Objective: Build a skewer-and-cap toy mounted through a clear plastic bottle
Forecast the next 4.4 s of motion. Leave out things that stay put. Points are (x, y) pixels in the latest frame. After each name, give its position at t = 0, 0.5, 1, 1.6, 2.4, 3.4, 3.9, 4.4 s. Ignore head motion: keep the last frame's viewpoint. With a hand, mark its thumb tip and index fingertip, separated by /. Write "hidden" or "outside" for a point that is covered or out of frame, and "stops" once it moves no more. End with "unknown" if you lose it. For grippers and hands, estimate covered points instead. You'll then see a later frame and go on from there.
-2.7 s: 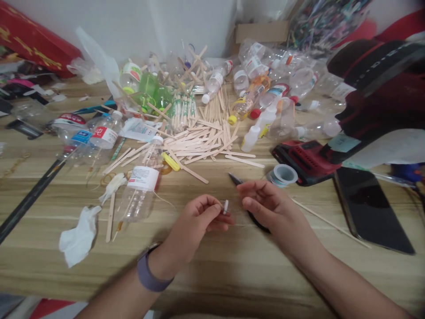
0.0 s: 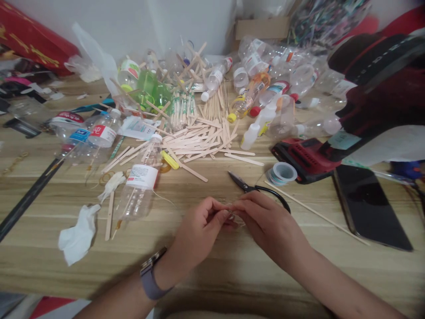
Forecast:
thin tan rubber band: (238, 219) hidden hidden hidden (231, 221) (229, 219) (228, 216) (228, 212)
left hand: (231, 209)/(230, 215) (230, 208)/(227, 215) (233, 211)/(231, 213) (235, 212)/(233, 214) (231, 211)/(232, 215) (225, 215)/(224, 216) (226, 213)/(223, 214) (229, 213)/(225, 215)
right hand: (240, 206)/(230, 212) (235, 211)/(230, 219) (234, 209)/(236, 222) (232, 211)/(229, 218) (228, 208)/(235, 211) (227, 211)/(235, 213) (229, 214)/(230, 211) (232, 213)/(230, 210)

